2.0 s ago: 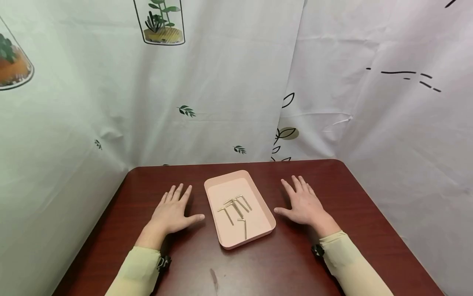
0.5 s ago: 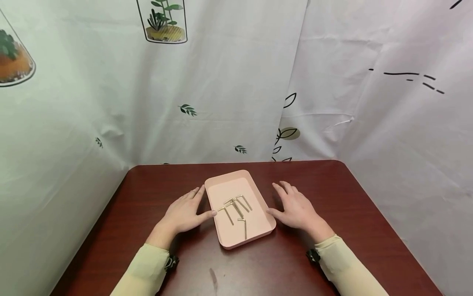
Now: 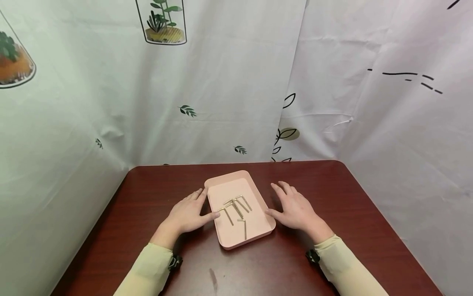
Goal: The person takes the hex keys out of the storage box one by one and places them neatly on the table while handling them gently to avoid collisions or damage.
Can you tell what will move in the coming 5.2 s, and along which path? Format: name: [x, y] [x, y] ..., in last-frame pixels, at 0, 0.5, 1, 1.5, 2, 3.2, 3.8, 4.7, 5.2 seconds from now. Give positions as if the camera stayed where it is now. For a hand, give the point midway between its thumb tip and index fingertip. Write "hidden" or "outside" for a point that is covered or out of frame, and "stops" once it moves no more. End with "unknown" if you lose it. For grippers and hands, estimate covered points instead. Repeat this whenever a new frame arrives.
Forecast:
right hand: [267, 198] [266, 199] [262, 200] [256, 199] [251, 201] [245, 203] [242, 202] [243, 205] [240, 202]

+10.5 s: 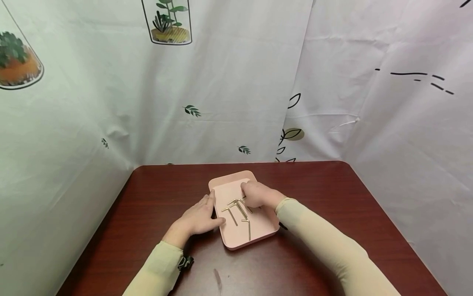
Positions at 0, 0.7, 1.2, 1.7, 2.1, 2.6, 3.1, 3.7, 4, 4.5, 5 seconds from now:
L-shaped metal hex key: [245, 198] [247, 194] [251, 191] [255, 188] [259, 186] [265, 185] [270, 183] [275, 183] [277, 184] [280, 186] [282, 187]
right hand: [243, 199] [246, 196] [249, 194] [254, 191] [258, 189] [266, 188] [272, 187] [276, 186] [278, 187] [280, 187] [283, 189]

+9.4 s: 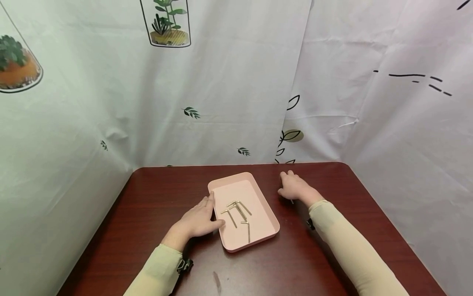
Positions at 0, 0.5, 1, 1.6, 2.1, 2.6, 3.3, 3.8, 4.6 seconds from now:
right hand: [279, 187] [277, 187] [274, 185] [267, 186] [261, 190] [256, 196] [247, 208] [243, 216] [240, 223]

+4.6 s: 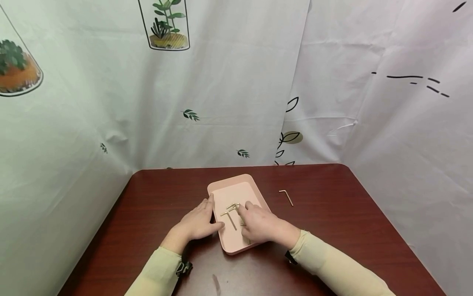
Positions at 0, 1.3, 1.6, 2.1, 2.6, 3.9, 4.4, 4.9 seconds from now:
right hand: [239, 225] [240, 234] [241, 235] [242, 236] [242, 233] stops

